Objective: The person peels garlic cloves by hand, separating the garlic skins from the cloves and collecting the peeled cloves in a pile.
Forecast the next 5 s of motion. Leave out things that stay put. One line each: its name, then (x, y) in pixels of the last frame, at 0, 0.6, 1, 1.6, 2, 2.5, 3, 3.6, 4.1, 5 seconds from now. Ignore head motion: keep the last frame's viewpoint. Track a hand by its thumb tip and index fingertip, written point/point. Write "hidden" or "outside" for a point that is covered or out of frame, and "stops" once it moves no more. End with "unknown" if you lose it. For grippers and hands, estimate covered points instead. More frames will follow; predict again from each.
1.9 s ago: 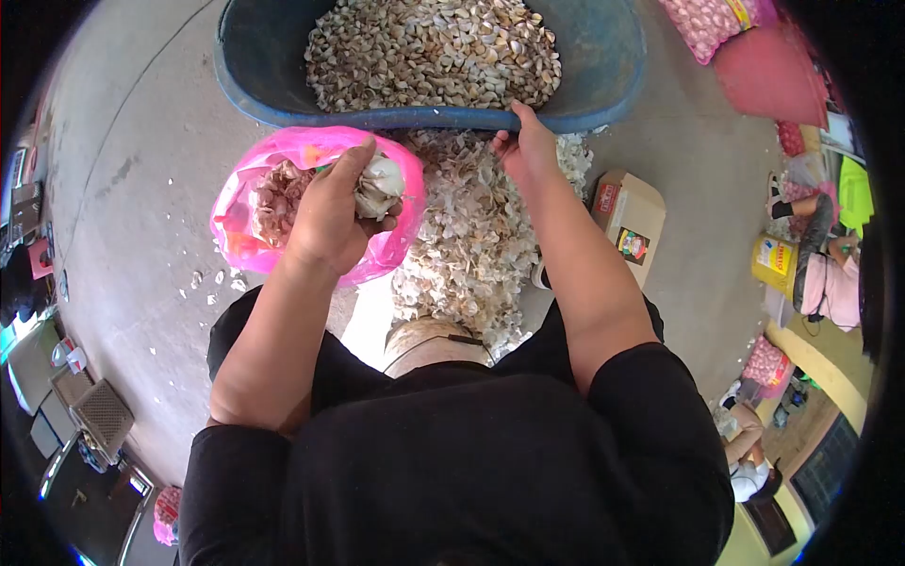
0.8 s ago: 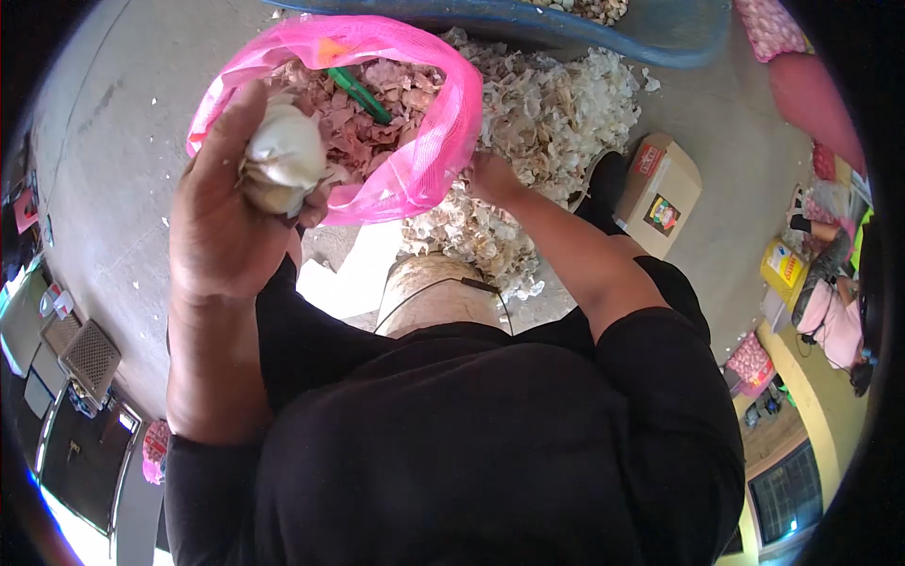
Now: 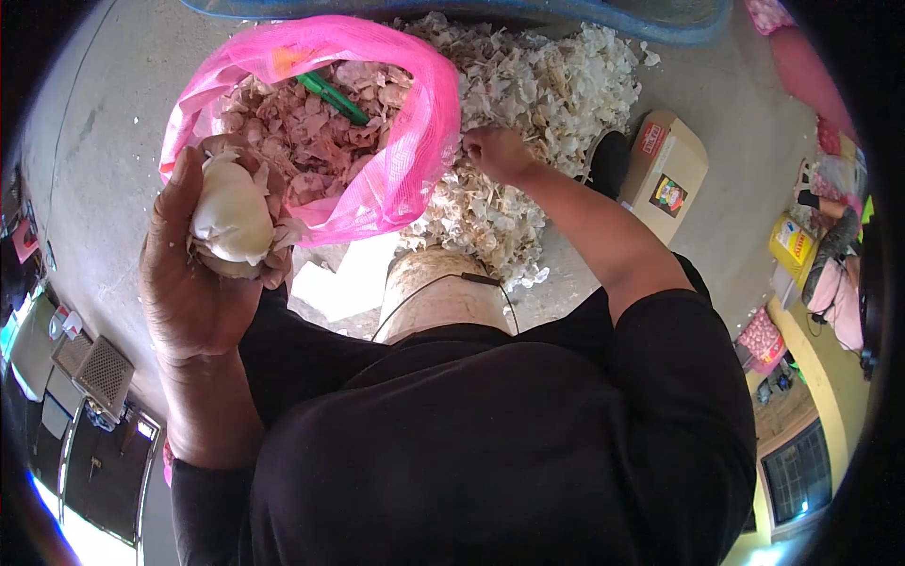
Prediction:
white garlic bulb: (232, 215) (262, 199) (260, 235) (283, 296) (238, 251) (299, 215) (570, 331) (532, 283) (539, 216) (536, 170)
left hand: (174, 159)/(239, 153) (197, 141)/(262, 132) (192, 169)/(262, 169) (137, 225)/(284, 187) (149, 172)/(237, 158) (236, 124)/(320, 109) (587, 369)/(596, 300) (564, 281)/(559, 249) (574, 184)/(568, 170) (528, 75)/(575, 132)
right hand: (475, 149)/(464, 145) (455, 171)/(450, 165) (482, 158)/(474, 148) (518, 135)/(515, 114) (443, 176)/(449, 169) (459, 178)/(463, 173) (604, 345)/(588, 315) (618, 253)/(623, 231) (605, 174)/(572, 172) (543, 142)/(575, 138)

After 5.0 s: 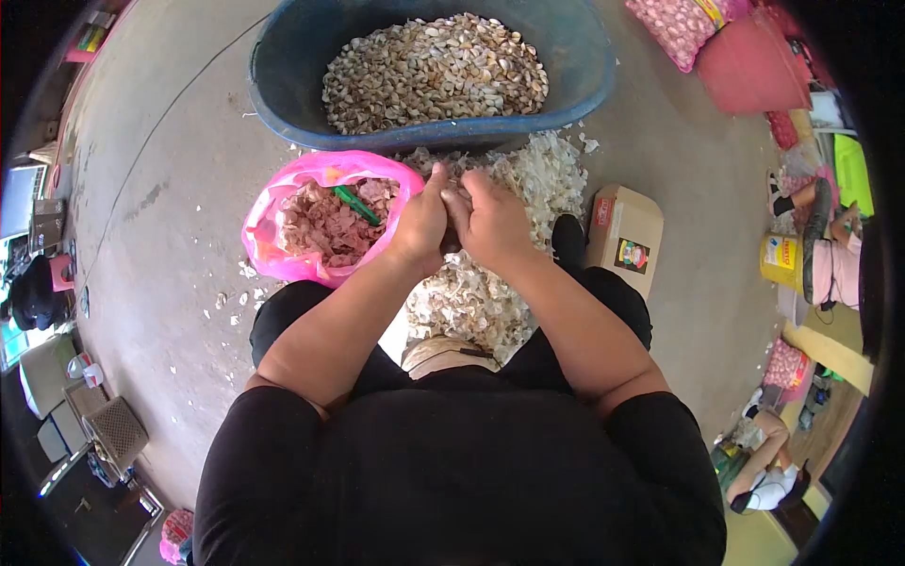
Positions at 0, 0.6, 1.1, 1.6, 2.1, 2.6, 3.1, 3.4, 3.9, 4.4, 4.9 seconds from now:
white garlic bulb: (452, 212) (460, 217) (459, 208) (454, 199) (453, 199) (449, 196) (451, 206) (447, 199) (449, 193) (460, 204) (444, 187)
left hand: (441, 168)/(470, 190) (448, 186)/(466, 199) (476, 214)/(471, 190) (466, 210)/(458, 185) (462, 199)/(459, 182) (462, 200)/(462, 181) (464, 210)/(462, 194) (452, 182)/(451, 181) (458, 191)/(457, 180) (478, 222)/(478, 200) (456, 202)/(452, 173)
right hand: (449, 196)/(468, 192) (498, 162)/(471, 188) (488, 193)/(481, 195) (477, 192)/(471, 194) (491, 182)/(489, 178) (466, 200)/(470, 190) (472, 217)/(485, 206) (483, 184)/(481, 199) (465, 207)/(481, 202) (480, 191)/(489, 209) (491, 177)/(508, 188)

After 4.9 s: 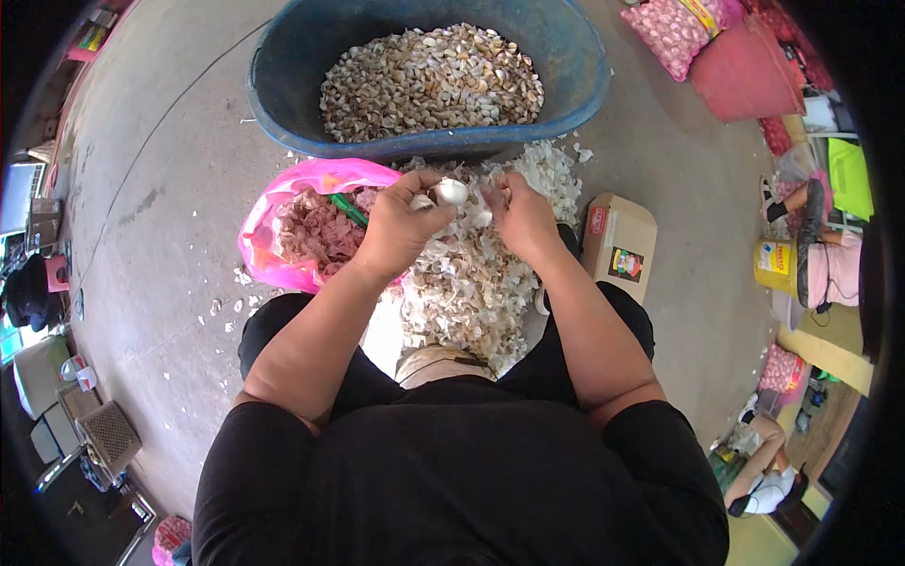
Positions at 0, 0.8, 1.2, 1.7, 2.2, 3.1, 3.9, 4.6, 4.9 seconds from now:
white garlic bulb: (441, 195) (452, 214) (444, 203) (421, 187) (442, 263) (470, 493) (434, 404) (394, 262) (425, 281)
left hand: (453, 210)/(449, 181) (461, 237)/(462, 188) (459, 219)/(458, 195) (427, 168)/(424, 169) (436, 238)/(455, 240) (466, 480)/(494, 463) (441, 371)/(457, 372) (391, 248)/(404, 233) (440, 299)/(438, 268)
right hand: (487, 186)/(503, 196) (488, 184)/(473, 212) (485, 187)/(487, 207) (467, 104)/(469, 150) (448, 261)/(471, 264) (483, 508)/(496, 481) (518, 349)/(533, 335) (424, 200)/(449, 212) (436, 285)/(455, 272)

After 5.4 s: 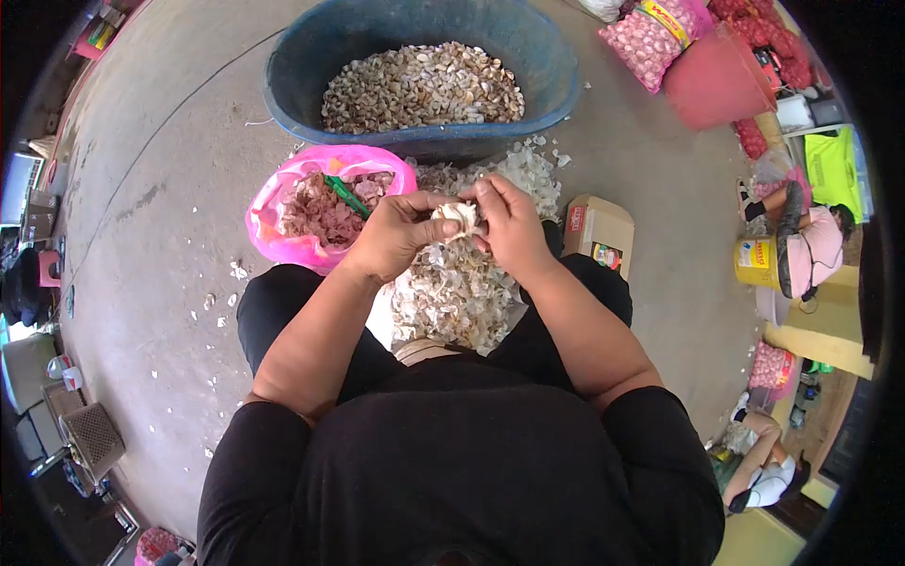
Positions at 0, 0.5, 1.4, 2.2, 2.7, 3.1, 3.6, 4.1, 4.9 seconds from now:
white garlic bulb: (455, 219) (435, 208) (428, 227) (429, 210) (400, 221) (379, 221) (364, 213) (389, 236) (448, 206)
left hand: (458, 222)/(465, 206) (454, 210)/(449, 188) (435, 214)/(437, 213) (432, 185)/(434, 191) (404, 194)/(409, 206) (374, 203)/(384, 209) (356, 200)/(366, 210) (408, 237)/(406, 233) (458, 214)/(456, 190)
right hand: (477, 189)/(464, 198) (471, 198)/(460, 195) (444, 227)/(447, 220) (457, 192)/(453, 202) (456, 246)/(457, 241) (438, 254)/(428, 248) (425, 263)/(428, 266) (433, 237)/(430, 237) (470, 200)/(457, 206)

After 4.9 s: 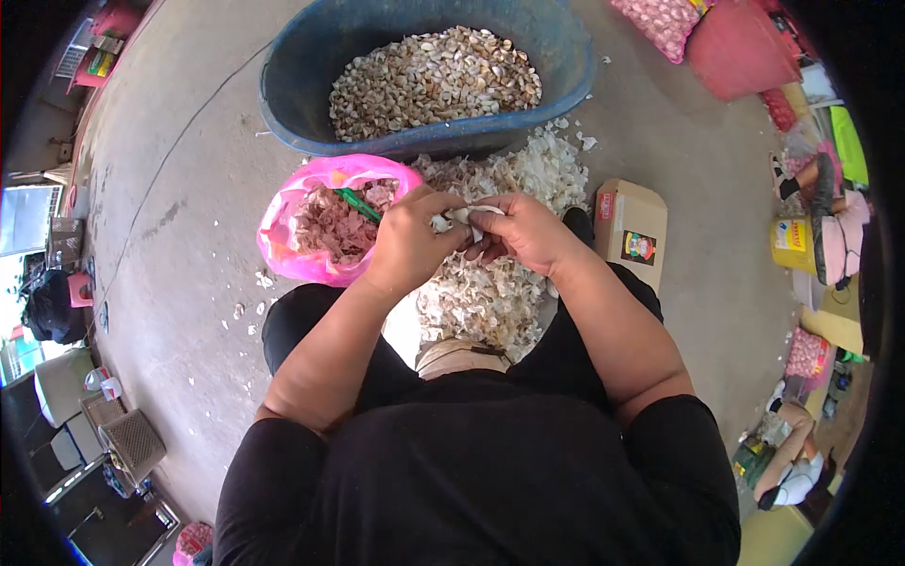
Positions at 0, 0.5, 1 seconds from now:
white garlic bulb: (448, 222) (448, 204) (427, 149)
left hand: (459, 230)/(456, 204) (464, 212)/(459, 191) (429, 152)/(430, 140)
right hand: (472, 214)/(460, 220) (476, 178)/(473, 170) (492, 106)/(475, 113)

